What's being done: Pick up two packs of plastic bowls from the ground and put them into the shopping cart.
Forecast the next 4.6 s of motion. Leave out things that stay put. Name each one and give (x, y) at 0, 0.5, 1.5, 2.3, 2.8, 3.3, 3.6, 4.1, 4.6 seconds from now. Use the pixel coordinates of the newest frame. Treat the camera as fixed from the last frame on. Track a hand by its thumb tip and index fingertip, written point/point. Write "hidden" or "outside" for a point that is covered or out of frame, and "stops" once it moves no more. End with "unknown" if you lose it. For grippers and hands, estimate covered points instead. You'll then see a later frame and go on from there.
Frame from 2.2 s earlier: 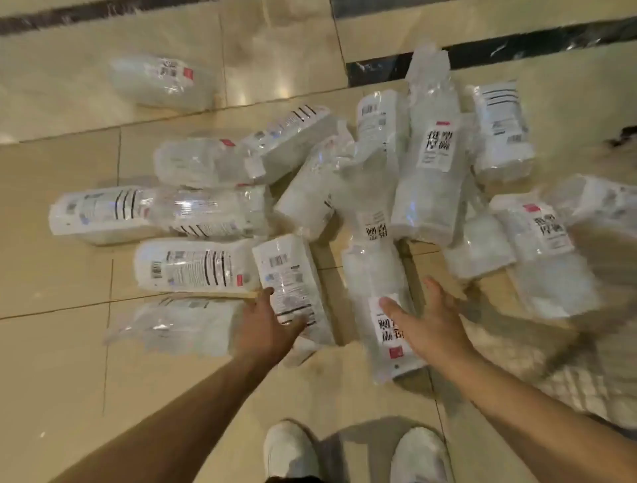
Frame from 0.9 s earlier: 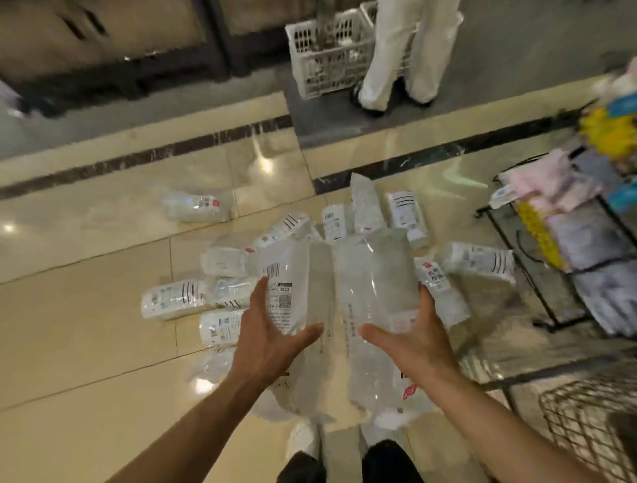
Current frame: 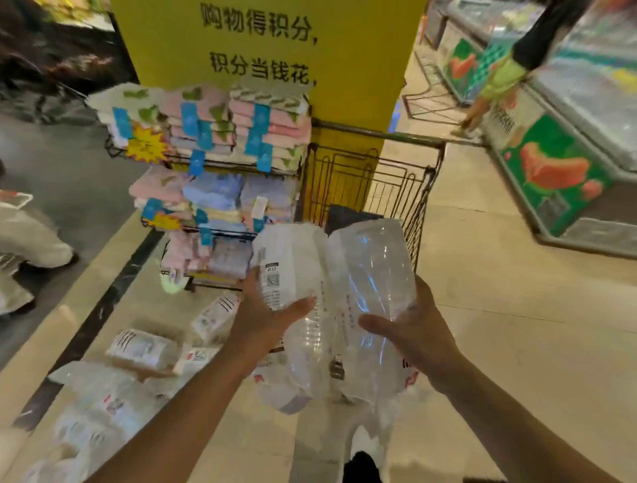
clear pack of plastic bowls: (296, 307) (340, 246) (348, 270) (352, 274) (347, 283) stops
clear pack of plastic bowls: (373, 304) (388, 235) (353, 244) (354, 249) stops
left hand: (309, 302)/(266, 267) (356, 238)/(311, 229) (354, 257)/(325, 280) (359, 268)/(329, 286) (354, 299)/(333, 309) outside outside outside outside
right hand: (358, 322)/(393, 275) (383, 237)/(396, 207) (354, 252)/(345, 225) (354, 252)/(348, 224) (368, 236)/(366, 243) (350, 385)/(356, 397) (321, 454)/(336, 458) outside outside

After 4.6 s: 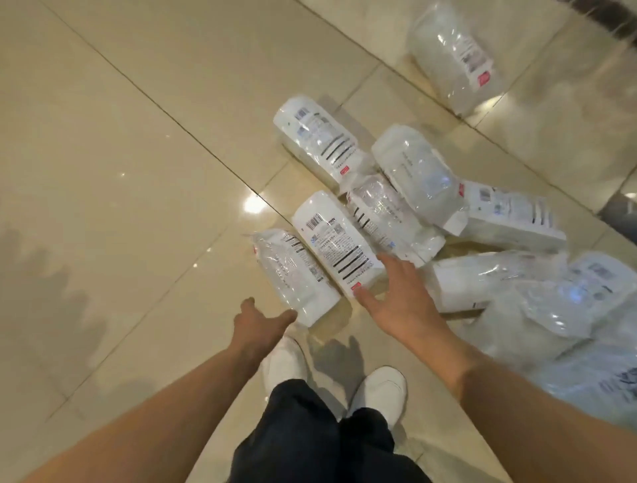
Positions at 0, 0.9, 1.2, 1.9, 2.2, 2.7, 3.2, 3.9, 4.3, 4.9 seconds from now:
clear pack of plastic bowls: (296, 276) (277, 262) (541, 156) hidden hidden hidden hidden hidden hidden hidden
clear pack of plastic bowls: (338, 246) (390, 260) hidden hidden hidden hidden hidden hidden hidden hidden
left hand: (297, 311)/(249, 298) (304, 269)/(251, 224) unknown
right hand: (353, 287)/(376, 252) (375, 271)/(422, 225) unknown

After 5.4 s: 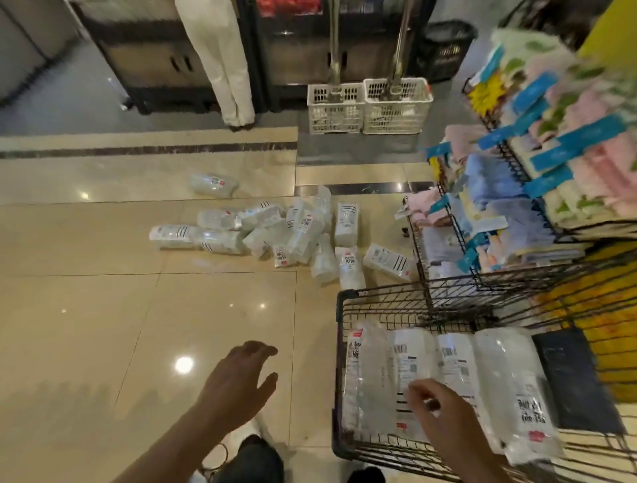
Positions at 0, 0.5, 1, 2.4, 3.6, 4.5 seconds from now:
clear pack of plastic bowls: (173, 235) (173, 235) (173, 235) (166, 225) (106, 75) (118, 158)
clear pack of plastic bowls: (218, 219) (218, 219) (218, 219) (210, 211) (152, 88) (59, 205)
left hand: (277, 371)/(278, 345) (109, 335)/(114, 325) (86, 270)/(83, 263) (174, 231)/(175, 214) (104, 58)/(129, 71) (121, 131)/(183, 152)
right hand: (406, 393)/(406, 396) (228, 316)/(236, 316) (175, 211)/(178, 213) (205, 214)/(213, 199) (136, 81)/(171, 76) (66, 202)/(57, 205)

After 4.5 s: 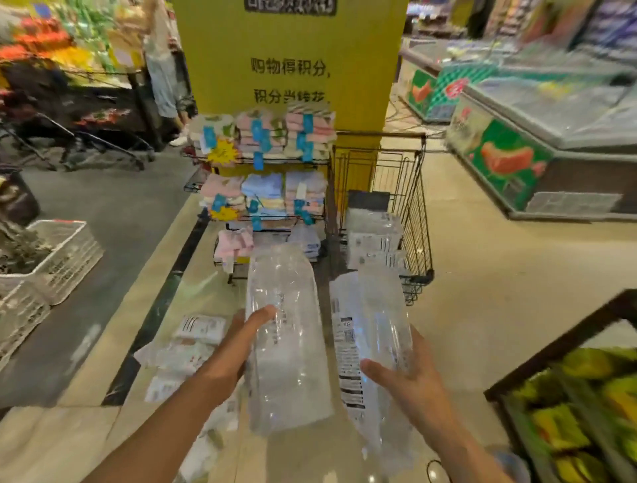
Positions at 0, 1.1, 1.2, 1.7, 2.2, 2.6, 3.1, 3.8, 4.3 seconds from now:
clear pack of plastic bowls: (286, 337) (383, 228) (379, 224) (380, 225) (376, 233) (375, 240) (381, 229) (377, 234) (377, 234)
clear pack of plastic bowls: (373, 359) (431, 205) (424, 199) (383, 193) (376, 205) (376, 209) (373, 196) (371, 203) (371, 203)
left hand: (272, 307)/(260, 300) (382, 198)/(375, 204) (377, 196)/(373, 200) (375, 198)/(368, 218) (375, 204)/(366, 226) (376, 210)/(367, 231) (389, 200)/(374, 218) (417, 287)/(407, 288) (417, 434)/(406, 432)
right hand: (361, 367)/(391, 320) (434, 186)/(442, 172) (425, 178)/(431, 168) (391, 180)/(383, 170) (382, 191)/(372, 180) (383, 193)/(374, 183) (394, 182)/(386, 178) (399, 214)/(402, 218) (363, 281)/(369, 285)

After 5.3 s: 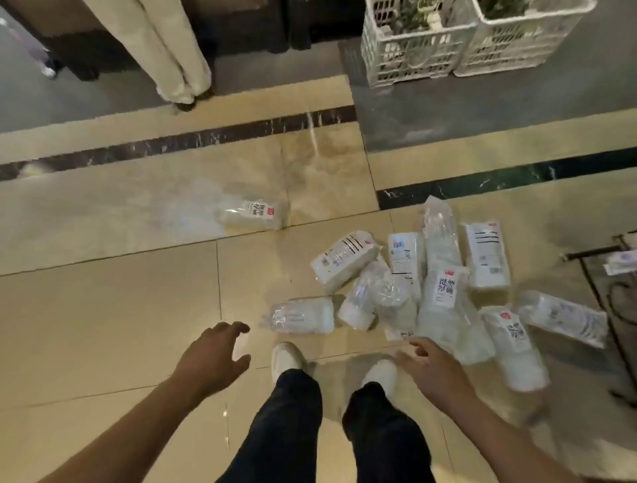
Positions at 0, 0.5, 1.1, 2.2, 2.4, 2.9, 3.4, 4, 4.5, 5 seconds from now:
clear pack of plastic bowls: (301, 316) (301, 316) (298, 314) (357, 295) (431, 307) outside hidden outside outside outside
clear pack of plastic bowls: (362, 297) (362, 297) (365, 294) outside outside hidden hidden hidden outside outside
left hand: (250, 358)/(247, 328) (307, 337)/(311, 301) (306, 330)/(309, 295) (417, 315)/(424, 242) (541, 364)/(583, 281) unknown
right hand: (395, 355)/(404, 343) (344, 304)/(369, 313) (350, 295)/(381, 299) outside outside unknown

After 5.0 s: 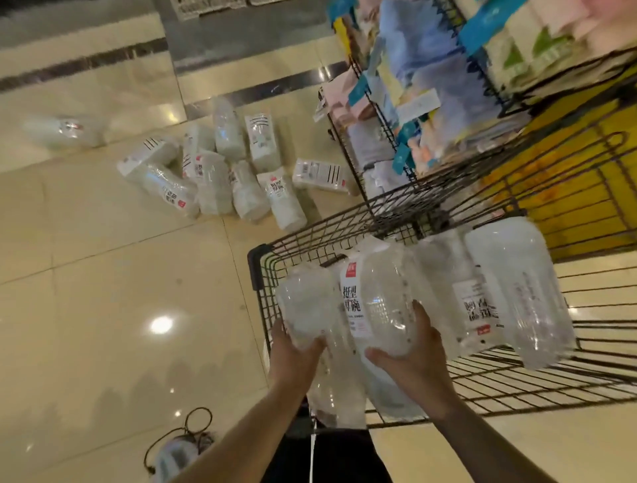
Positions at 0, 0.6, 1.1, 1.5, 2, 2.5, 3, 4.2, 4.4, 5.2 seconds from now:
clear pack of plastic bowls: (320, 344) (303, 343) (295, 323) (295, 323) hidden hidden hidden hidden hidden hidden
clear pack of plastic bowls: (383, 324) (370, 326) (368, 309) (368, 309) hidden hidden hidden hidden hidden hidden
clear pack of plastic bowls: (171, 189) (171, 189) (171, 189) (171, 189) (171, 189) (171, 189) (167, 182) outside outside outside
clear pack of plastic bowls: (213, 182) (213, 182) (213, 182) (213, 182) (213, 182) (213, 182) (212, 179) outside outside outside
left hand: (326, 337)/(288, 316) (294, 325)/(271, 296) (134, 373)/(137, 352) outside outside (14, 199)/(20, 197) (172, 173)/(154, 191) outside outside outside/(29, 94)
right hand: (364, 353)/(414, 300) (370, 329)/(396, 304) (328, 329)/(318, 345) (180, 330)/(181, 342) (100, 223)/(103, 235) (132, 138)/(137, 145) (189, 179)/(225, 175) outside outside outside

